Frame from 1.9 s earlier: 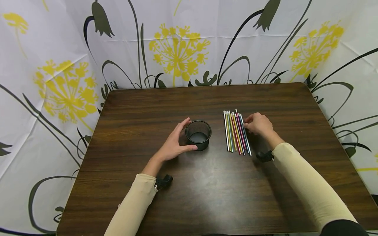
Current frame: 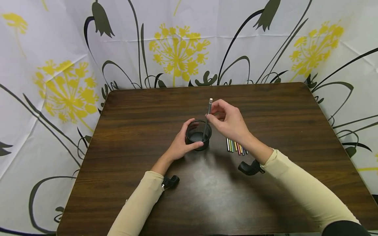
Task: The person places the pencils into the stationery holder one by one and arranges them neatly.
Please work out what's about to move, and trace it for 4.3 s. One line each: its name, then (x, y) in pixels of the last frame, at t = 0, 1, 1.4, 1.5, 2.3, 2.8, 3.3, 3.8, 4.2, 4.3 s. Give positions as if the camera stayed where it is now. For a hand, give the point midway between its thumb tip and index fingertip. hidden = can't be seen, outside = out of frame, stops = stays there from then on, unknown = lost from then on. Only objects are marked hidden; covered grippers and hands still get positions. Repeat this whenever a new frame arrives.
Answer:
teal pencil: (207, 120) (200, 128) (199, 124) stops
dark striped pencil: (243, 133) (243, 133) (243, 133) (243, 133) (243, 133) (243, 133) (244, 133) (244, 133) (241, 118) (237, 114)
right hand: (201, 114) (194, 123) (192, 120) (192, 119) (203, 110) (232, 119) (234, 123) (235, 122) (231, 105) (229, 102)

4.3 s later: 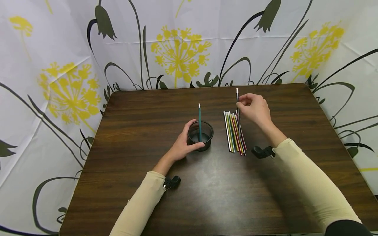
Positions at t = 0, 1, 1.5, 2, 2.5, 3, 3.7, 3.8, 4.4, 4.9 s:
dark striped pencil: (239, 115) (207, 123) (205, 127) (204, 124) stops
right hand: (230, 102) (200, 119) (198, 123) (197, 120) (195, 117) (202, 114) (232, 121) (231, 122) (234, 122) (237, 117)

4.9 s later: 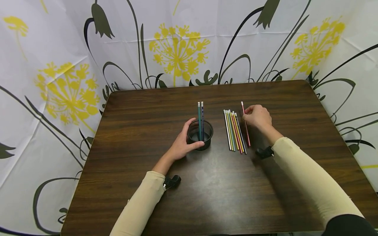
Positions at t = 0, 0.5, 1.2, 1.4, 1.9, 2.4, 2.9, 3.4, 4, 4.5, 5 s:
red and black striped pencil: (246, 124) (236, 109) (206, 117) (202, 122) (200, 128) (199, 129) (198, 125) stops
right hand: (237, 115) (228, 99) (199, 112) (195, 119) (192, 125) (191, 128) (190, 123) (190, 119) (190, 119) (194, 116) (228, 114)

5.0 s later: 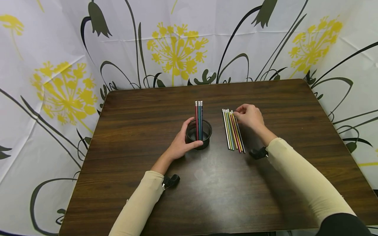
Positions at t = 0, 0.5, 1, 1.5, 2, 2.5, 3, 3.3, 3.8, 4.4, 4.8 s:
dark blue striped pencil: (239, 132) (239, 132) (240, 133) (242, 125) (229, 106) (209, 113) (206, 121) stops
right hand: (226, 113) (229, 123) (231, 124) (233, 114) (222, 96) (204, 107) (199, 118) (198, 120) (198, 121) (196, 118) (196, 116)

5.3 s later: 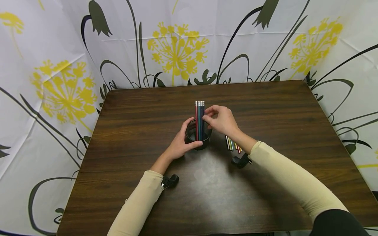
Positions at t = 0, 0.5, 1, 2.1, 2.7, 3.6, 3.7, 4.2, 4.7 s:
yellow pencil: (236, 132) (236, 132) (237, 132) (229, 113) (199, 120) (196, 128) (196, 128) (196, 124) (196, 121)
right hand: (197, 115) (224, 116) (227, 122) (220, 102) (192, 114) (188, 124) (188, 125) (188, 119) (188, 118)

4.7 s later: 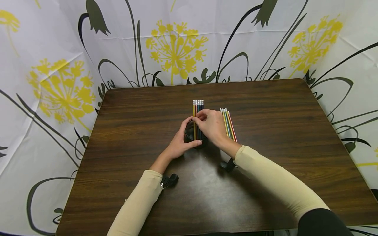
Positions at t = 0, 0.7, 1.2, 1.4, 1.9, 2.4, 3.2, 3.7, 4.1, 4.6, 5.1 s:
red pencil: (233, 132) (233, 132) (234, 132) (235, 133) (236, 132) (230, 108) (207, 116) (205, 121) (206, 120) stops
right hand: (187, 117) (216, 108) (224, 122) (225, 123) (227, 121) (223, 98) (200, 110) (197, 117) (199, 116) (198, 112) (200, 111)

